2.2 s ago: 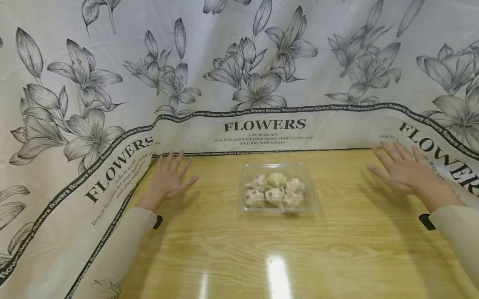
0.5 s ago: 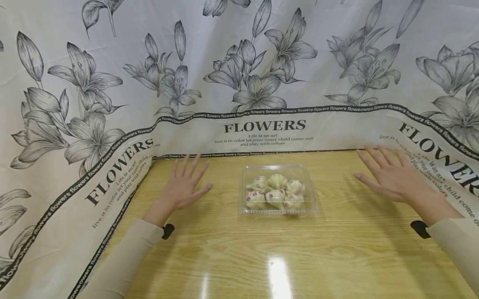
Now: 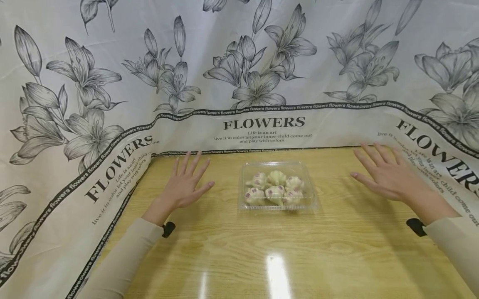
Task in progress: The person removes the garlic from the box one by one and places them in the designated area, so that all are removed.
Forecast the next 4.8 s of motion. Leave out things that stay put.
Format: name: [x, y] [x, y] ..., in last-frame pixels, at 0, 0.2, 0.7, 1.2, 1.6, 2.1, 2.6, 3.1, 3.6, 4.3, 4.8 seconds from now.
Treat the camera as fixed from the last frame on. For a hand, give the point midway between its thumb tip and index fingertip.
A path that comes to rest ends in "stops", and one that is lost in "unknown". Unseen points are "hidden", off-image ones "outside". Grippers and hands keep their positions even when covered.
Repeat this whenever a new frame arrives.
left hand: [219, 170] [220, 171] [224, 174] [225, 176] [227, 178] [229, 180] [231, 181] [232, 181] [233, 181] [236, 184] [238, 189]
right hand: [360, 160] [359, 161] [356, 166] [352, 169] [349, 173] [345, 176] [342, 178] [340, 178] [337, 180] [330, 187] [325, 193]

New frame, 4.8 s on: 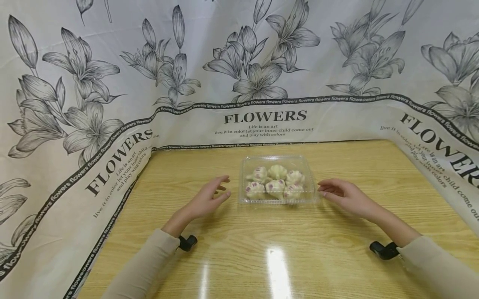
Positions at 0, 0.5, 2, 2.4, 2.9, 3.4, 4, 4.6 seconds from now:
left hand: [238, 184] [241, 191] [248, 199] stops
right hand: [326, 188] [325, 196] [323, 199] [323, 201] [323, 204] stops

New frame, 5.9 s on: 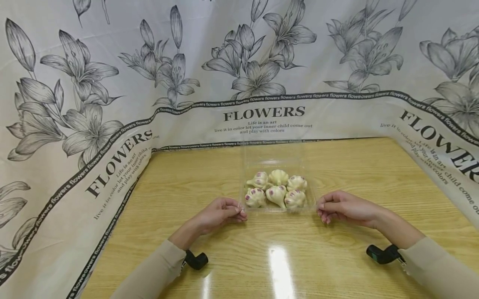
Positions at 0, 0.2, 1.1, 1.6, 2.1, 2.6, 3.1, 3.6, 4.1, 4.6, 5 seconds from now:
left hand: [250, 211] [251, 212] [250, 213] [248, 194] [257, 190] unknown
right hand: [325, 210] [325, 210] [327, 203] [318, 184] [309, 183] [306, 184] [308, 181] [305, 183] [304, 184] [306, 181] [310, 177]

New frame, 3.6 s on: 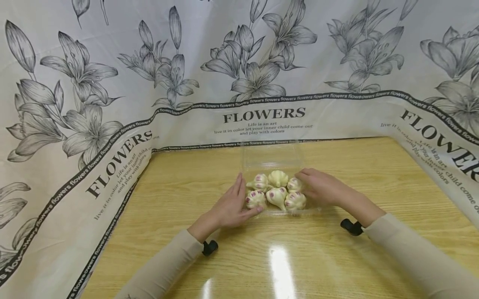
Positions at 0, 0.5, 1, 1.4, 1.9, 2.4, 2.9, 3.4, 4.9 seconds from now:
purple-streaked garlic bulb: [296, 184] [296, 184] [297, 181] [301, 177] [310, 170] [323, 163] stops
right hand: [305, 183] [304, 185] [306, 181] [310, 177] [319, 170] [331, 162] [335, 158] [334, 156] [341, 155]

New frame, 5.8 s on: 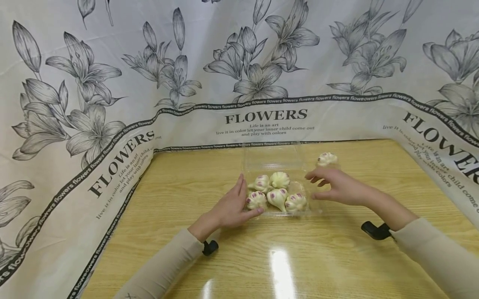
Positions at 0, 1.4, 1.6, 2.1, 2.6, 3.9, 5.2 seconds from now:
purple-streaked garlic bulb: [296, 202] [296, 198] [295, 198] [298, 194] [302, 187] [326, 174] [355, 162]
right hand: [315, 186] [301, 197] [301, 198] [303, 195] [308, 189] [332, 174] [360, 161]

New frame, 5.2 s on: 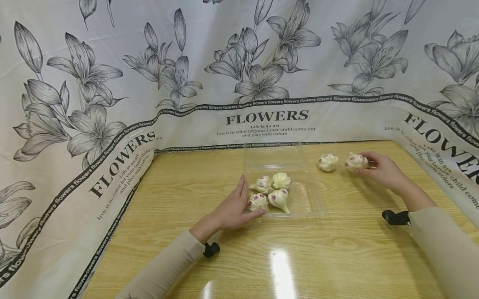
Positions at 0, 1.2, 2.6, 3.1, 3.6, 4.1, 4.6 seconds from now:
right hand: [362, 162] [363, 155] [371, 161] [347, 168] [319, 182] [290, 193] [269, 200]

